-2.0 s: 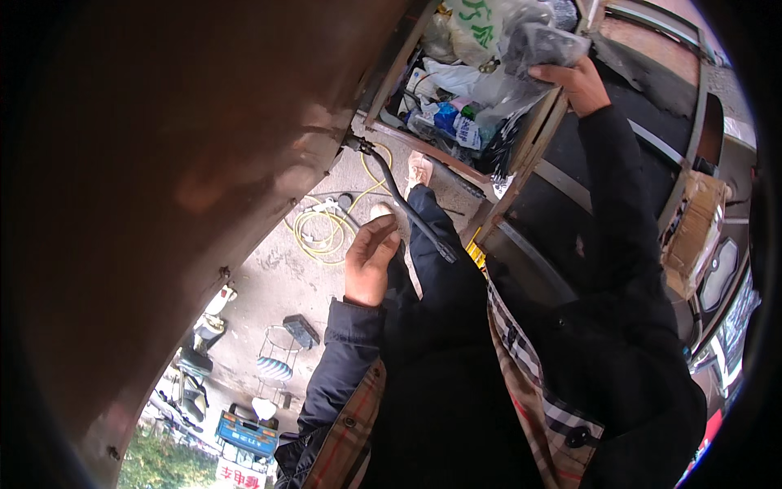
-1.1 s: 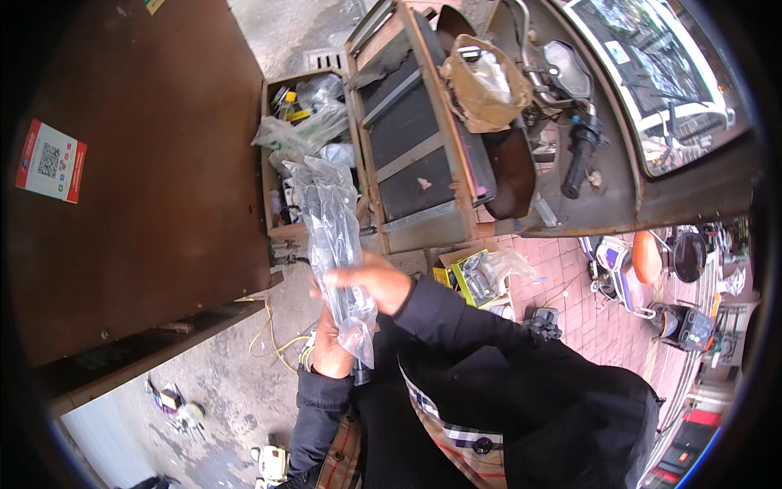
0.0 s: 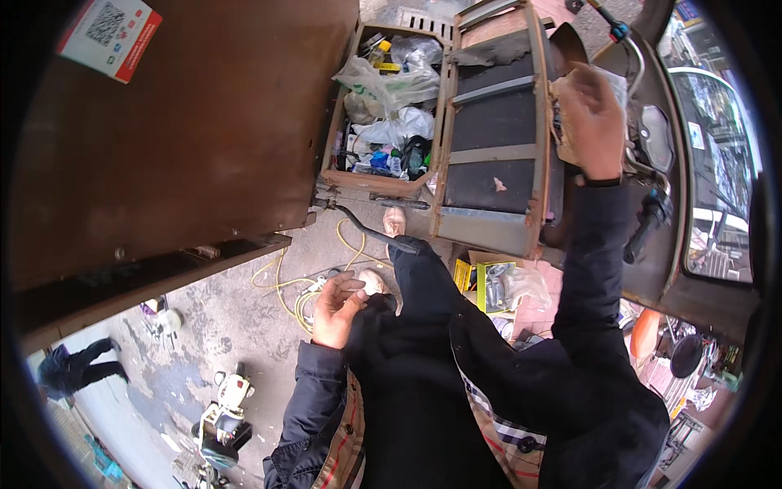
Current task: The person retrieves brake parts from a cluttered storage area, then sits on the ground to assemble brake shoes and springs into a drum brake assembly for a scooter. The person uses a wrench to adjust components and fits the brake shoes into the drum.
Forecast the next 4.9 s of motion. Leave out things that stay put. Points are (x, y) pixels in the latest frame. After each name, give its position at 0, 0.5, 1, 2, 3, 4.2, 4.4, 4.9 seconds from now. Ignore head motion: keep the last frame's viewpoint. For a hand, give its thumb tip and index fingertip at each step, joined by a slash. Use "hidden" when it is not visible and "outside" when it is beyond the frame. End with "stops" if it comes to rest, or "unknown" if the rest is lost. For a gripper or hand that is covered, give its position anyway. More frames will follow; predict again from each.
long clear plastic sleeve: (599, 104) (617, 130) stops
white plastic bag with green and blue print: (389, 86) (363, 90) (429, 6) (306, 282) (322, 247) stops
small dark green packaged part: (415, 153) (415, 153) (415, 153) (411, 161) (479, 309) hidden hidden hidden
left hand: (361, 294)/(353, 275) (348, 268)/(340, 256) (358, 242)/(351, 228) (301, 292)/(306, 293) (330, 271)/(331, 271) (337, 284)/(342, 286) (342, 276)/(348, 278) (345, 256)/(351, 259)
right hand: (558, 93)/(575, 70) (370, 88)/(376, 81) outside (398, 148)/(416, 151) (468, 323)/(482, 313) (393, 131)/(410, 103) (402, 139)/(401, 114) (409, 114)/(409, 110)

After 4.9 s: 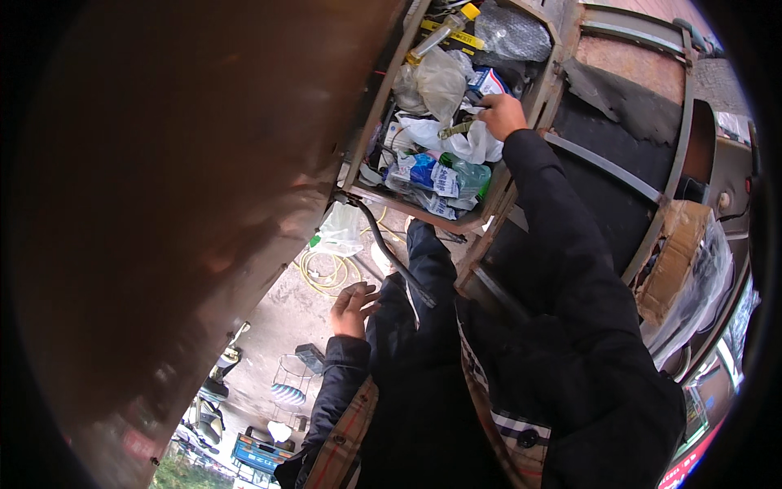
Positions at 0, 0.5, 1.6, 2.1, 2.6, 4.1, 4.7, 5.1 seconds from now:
white tote bag with black handles: (458, 137) (458, 149) (432, 389) (341, 385) (353, 325) (371, 249) (366, 259) (369, 261)
left hand: (357, 287)/(364, 284) (361, 272)/(368, 266) (364, 343)/(355, 318) (318, 382)/(308, 368) (338, 344)/(336, 334) (349, 294)/(349, 293) (338, 292)/(333, 282) (341, 292)/(335, 278)
right hand: (478, 114)/(478, 106) (496, 125)/(497, 121) (508, 441)/(518, 435) (375, 400)/(376, 394) (384, 320)/(385, 317) (404, 247)/(413, 244) (397, 269)/(401, 267) (367, 257)/(375, 233)

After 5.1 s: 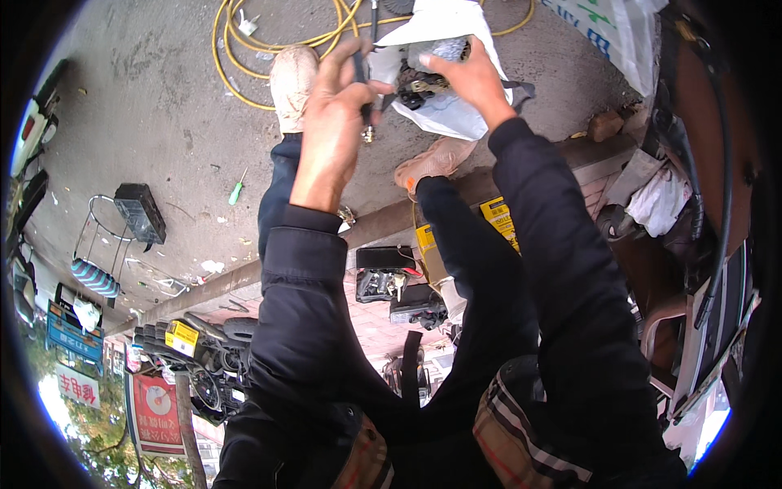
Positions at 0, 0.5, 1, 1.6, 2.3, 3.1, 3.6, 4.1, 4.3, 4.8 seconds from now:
white tote bag with black handles: (440, 73) (441, 52) (438, 63) (437, 70) (436, 65) (477, 74) (477, 74) hidden hidden hidden
round bubble-wrapped part: (437, 53) (477, 96) (483, 92) (428, 79) (427, 85) hidden hidden hidden hidden hidden
left hand: (367, 91)/(363, 45) (378, 97)/(379, 53) (367, 85)/(369, 38) (367, 74)/(366, 33) (333, 69)/(329, 28) unknown
right hand: (429, 61)/(471, 40) (473, 123)/(482, 117) (478, 110)/(482, 113) (436, 74)/(459, 56) (505, 48)/(507, 21) (556, 366)/(572, 325) unknown

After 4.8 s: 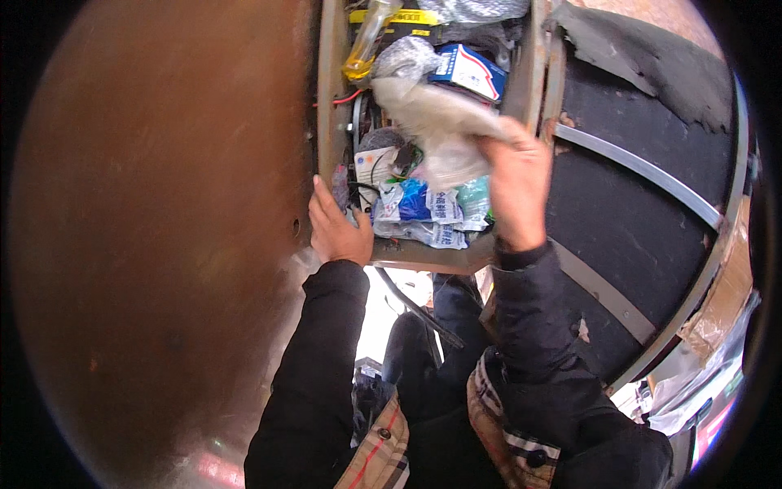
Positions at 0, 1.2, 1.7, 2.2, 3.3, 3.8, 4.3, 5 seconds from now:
translucent beige plastic bag: (440, 128) (443, 32) (443, 32) (443, 32) (443, 32) (443, 32) (443, 32) hidden
bunch of plastic parts packets: (409, 196) (409, 196) (409, 202) (406, 206) (407, 206) (425, 182) (425, 182) hidden
green and white cardboard box: hidden hidden (376, 146) (376, 146) (388, 142) (438, 87) (397, 403) (332, 479)
left hand: (354, 212)/(314, 178) (355, 211)/(316, 175) (354, 208)/(317, 171) (362, 208)/(322, 173) (395, 205)/(327, 171) (387, 194)/(322, 162) (385, 408)/(379, 389) (334, 485)/(328, 478)
right hand: (481, 137)/(470, 121) (413, 132)/(409, 112) (394, 169)/(390, 139) (430, 218)/(427, 192) (403, 135)/(403, 135) (454, 99)/(447, 93) (427, 398)/(409, 373) (324, 482)/(320, 472)

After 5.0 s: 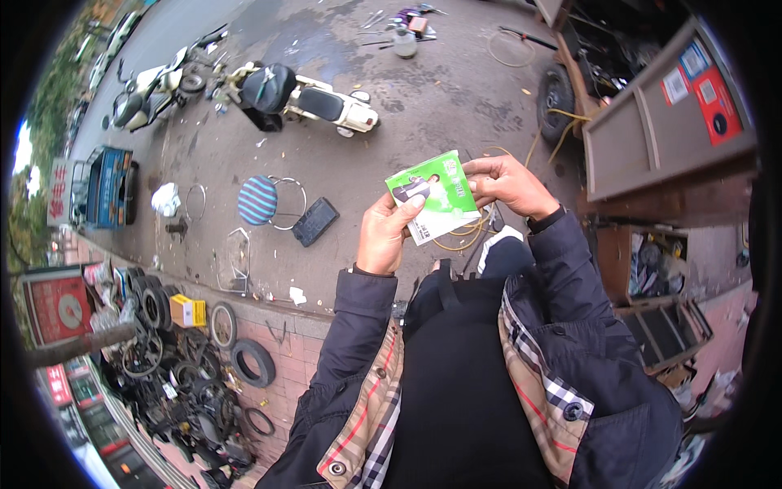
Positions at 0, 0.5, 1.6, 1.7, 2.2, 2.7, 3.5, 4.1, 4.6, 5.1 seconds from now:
green and white cardboard box: (433, 197) (406, 105) outside outside outside outside outside outside outside outside
left hand: (418, 200)/(422, 185) (382, 111)/(391, 105) outside outside outside outside outside outside outside outside
right hand: (471, 185)/(453, 176) (442, 91)/(419, 80) outside outside outside outside outside outside outside outside

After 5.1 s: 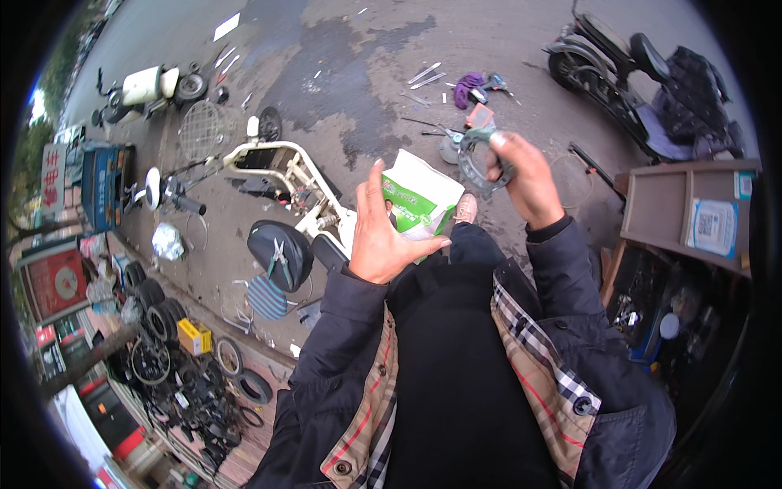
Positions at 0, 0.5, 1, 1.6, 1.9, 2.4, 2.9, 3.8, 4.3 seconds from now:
green and white cardboard box: (418, 198) (489, 247) (523, 350) (493, 427) (465, 450) (424, 472) (453, 474) (473, 482) (463, 488)
ring-shaped brake shoe set: (485, 160) (524, 251) (547, 362) (507, 467) (463, 474) (424, 487) outside outside outside
left hand: (443, 242)/(377, 161) (492, 236)/(492, 220) (534, 323)/(528, 325) (514, 428)/(506, 426) (477, 455)/(470, 449) (434, 478)/(430, 470) (470, 475)/(464, 470) (488, 483)/(484, 477) (483, 488)/(475, 483)
right hand: (499, 138)/(487, 144) (512, 266)/(525, 246) (537, 370)/(548, 355) (502, 468)/(509, 465) (460, 476)/(465, 473) outside/(425, 486) outside outside outside

